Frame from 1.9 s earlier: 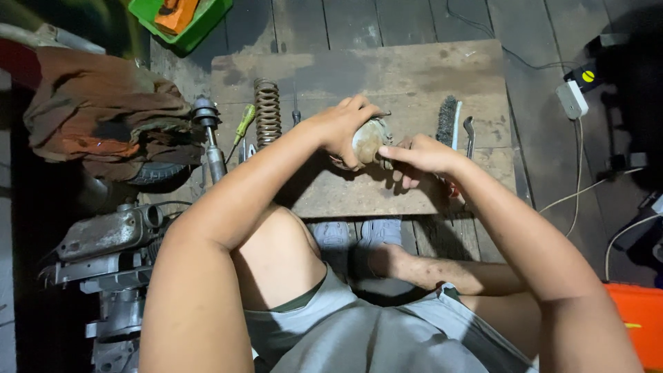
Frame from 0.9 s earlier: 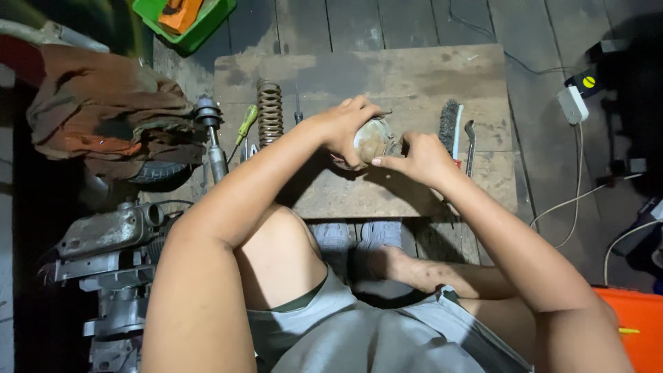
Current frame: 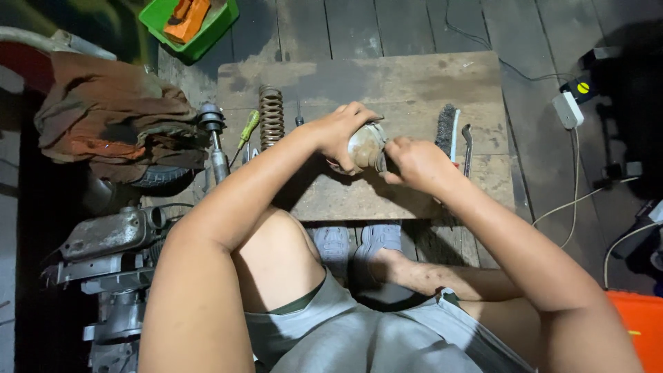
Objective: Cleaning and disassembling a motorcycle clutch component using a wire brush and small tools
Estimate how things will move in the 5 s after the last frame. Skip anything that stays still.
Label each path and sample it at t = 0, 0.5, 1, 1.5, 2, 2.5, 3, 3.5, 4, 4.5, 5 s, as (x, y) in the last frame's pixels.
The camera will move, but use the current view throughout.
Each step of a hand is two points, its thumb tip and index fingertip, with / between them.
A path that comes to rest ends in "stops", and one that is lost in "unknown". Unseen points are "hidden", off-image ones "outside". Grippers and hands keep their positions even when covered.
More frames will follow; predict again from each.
round rusty metal housing with shaft: (365, 147) (365, 146) (365, 143) (364, 142) (351, 138) (351, 141) (343, 139) stops
round metal cap with center hole: (384, 159) (384, 156) (388, 154) (424, 161) (422, 161) (383, 167) stops
small metal wrench: hidden hidden hidden hidden hidden hidden (416, 161) (413, 169) (405, 170) (408, 163) (400, 161)
short cylindrical metal sleeve: hidden (378, 155) (381, 153) (377, 153) (365, 139) (361, 153) (345, 147) (352, 141) stops
left hand: (351, 175)/(375, 117) (353, 174)/(376, 115) (353, 173)/(375, 115) (352, 172)/(372, 112) (342, 165)/(356, 103) (335, 170)/(362, 113) (321, 164)/(352, 101) (324, 154)/(356, 100) (324, 158)/(352, 105) stops
right hand: (391, 179)/(395, 153) (383, 175)/(393, 151) (393, 160)/(396, 145) (414, 175)/(429, 154) (406, 180)/(418, 154) (391, 178)/(395, 170) (419, 169)/(423, 160) (412, 175)/(415, 170) (404, 173)/(407, 170) (408, 163)/(410, 156) (386, 175)/(395, 155)

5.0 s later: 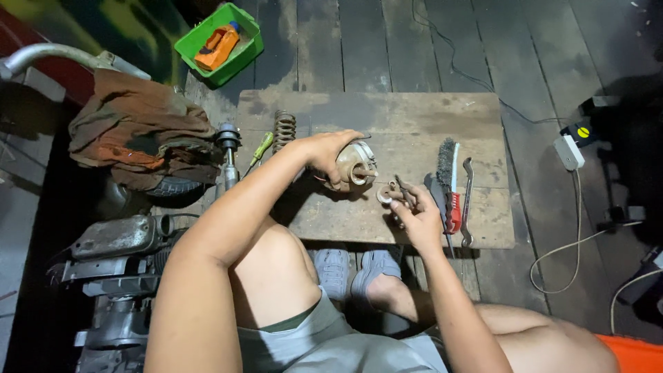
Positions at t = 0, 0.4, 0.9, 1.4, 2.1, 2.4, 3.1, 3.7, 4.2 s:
small metal wrench: (405, 192) (388, 180) (388, 184) (390, 184) (393, 182) (393, 187) stops
left hand: (335, 188)/(361, 137) (335, 185)/(359, 137) (336, 186)/(360, 135) (337, 187)/(361, 137) (343, 184)/(361, 132) (344, 184)/(361, 134) (344, 184)/(362, 133) (346, 183)/(364, 133) (350, 190)/(363, 137)
right hand: (391, 204)/(401, 186) (399, 185)/(394, 177) (388, 192)/(389, 183) (390, 190)/(386, 183) (398, 187)/(393, 178) (394, 191)/(389, 183) (392, 193)/(389, 186) (395, 189)/(392, 186) (384, 192)/(388, 185)

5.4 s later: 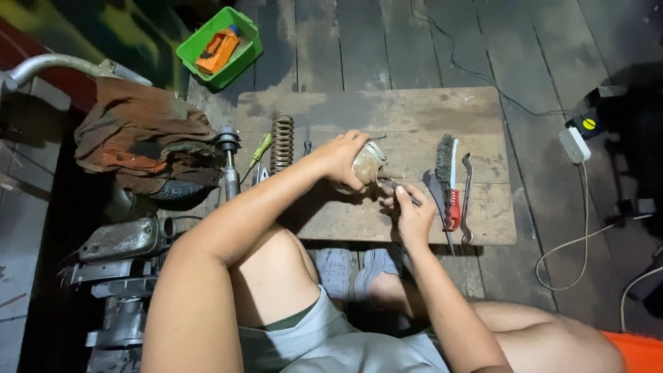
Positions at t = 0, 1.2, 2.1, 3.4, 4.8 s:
small metal wrench: (403, 192) (416, 182) (401, 190) (394, 192) (388, 190)
right hand: (398, 187)/(398, 185) (414, 180)/(413, 175) (397, 187)/(398, 182) (392, 193)/(389, 189) (385, 192)/(388, 195)

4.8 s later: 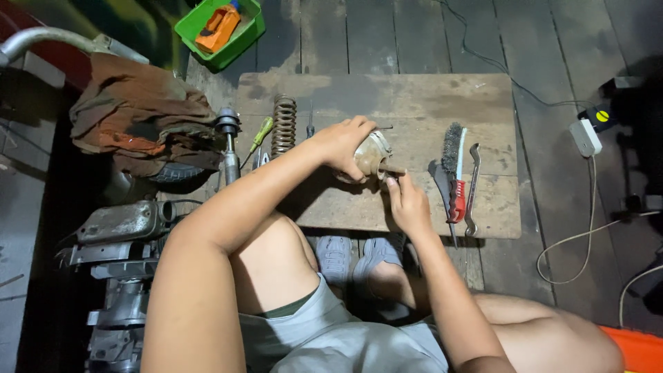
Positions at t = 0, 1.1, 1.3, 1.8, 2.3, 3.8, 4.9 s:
round rusty metal housing with shaft: (368, 154) (371, 160) (371, 160) (368, 155) (367, 156) (375, 166) (373, 158)
right hand: (390, 181)/(393, 184) (388, 186)/(384, 179) (389, 186)/(389, 178) (396, 188)/(398, 183) (397, 184)/(401, 179) (395, 178)/(410, 173) (395, 193)/(400, 192)

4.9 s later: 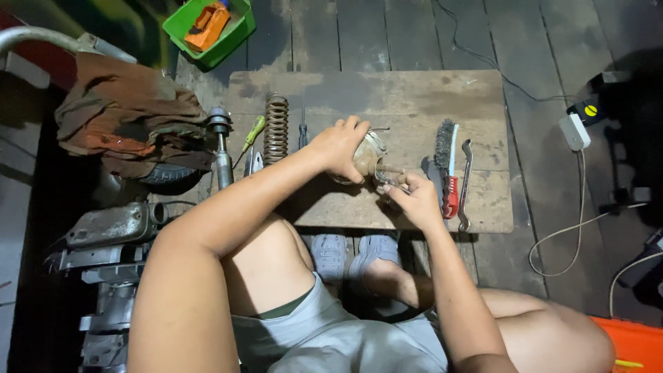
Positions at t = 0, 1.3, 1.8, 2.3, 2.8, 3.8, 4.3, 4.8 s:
small metal wrench: (395, 184) (402, 181) (395, 186) (397, 171) (398, 174) (393, 185) (391, 184) (394, 178)
right hand: (389, 191)/(394, 189) (403, 183)/(407, 182) (394, 188)/(399, 190) (406, 174)/(403, 185) (393, 183)/(408, 181) (389, 193)/(395, 193) (396, 190)/(400, 196) (405, 187)/(406, 186)

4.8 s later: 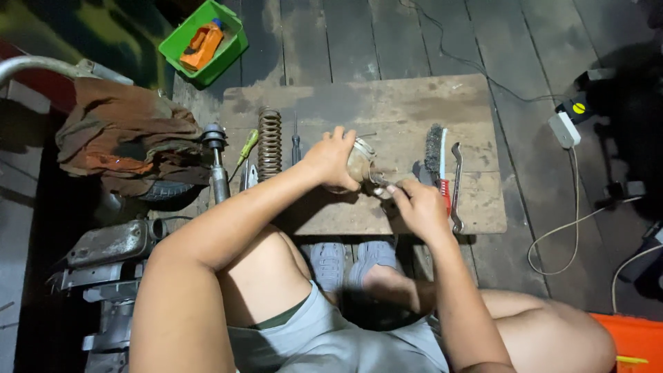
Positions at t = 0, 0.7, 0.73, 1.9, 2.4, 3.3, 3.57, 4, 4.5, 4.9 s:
round rusty metal housing with shaft: (357, 165) (345, 158) (345, 157) (353, 162) (352, 161) (335, 157) (331, 158) (321, 160) (318, 161) (316, 165)
small metal wrench: (385, 185) (385, 181) (385, 180) (398, 180) hidden hidden hidden hidden (407, 189) (407, 189)
short cylindrical metal sleeve: (371, 174) (358, 165) (357, 165) (365, 174) (367, 173) (402, 169) (392, 173) (379, 177) (371, 163) (377, 165)
left hand: (354, 189)/(350, 135) (343, 184)/(348, 129) (344, 185)/(348, 129) (345, 188)/(354, 134) (347, 184)/(353, 133) (335, 179)/(340, 124) (319, 179)/(329, 124) (302, 183)/(312, 130) (299, 182)/(310, 129) (305, 168)/(304, 116)
right hand: (397, 193)/(397, 192) (391, 189)/(392, 186) (392, 189)/(392, 185) (402, 187)/(406, 186) (362, 186)/(368, 160) (392, 181)/(400, 151) (379, 185)/(396, 149) (369, 190)/(376, 156) (365, 175)/(378, 158) (368, 174)/(383, 156)

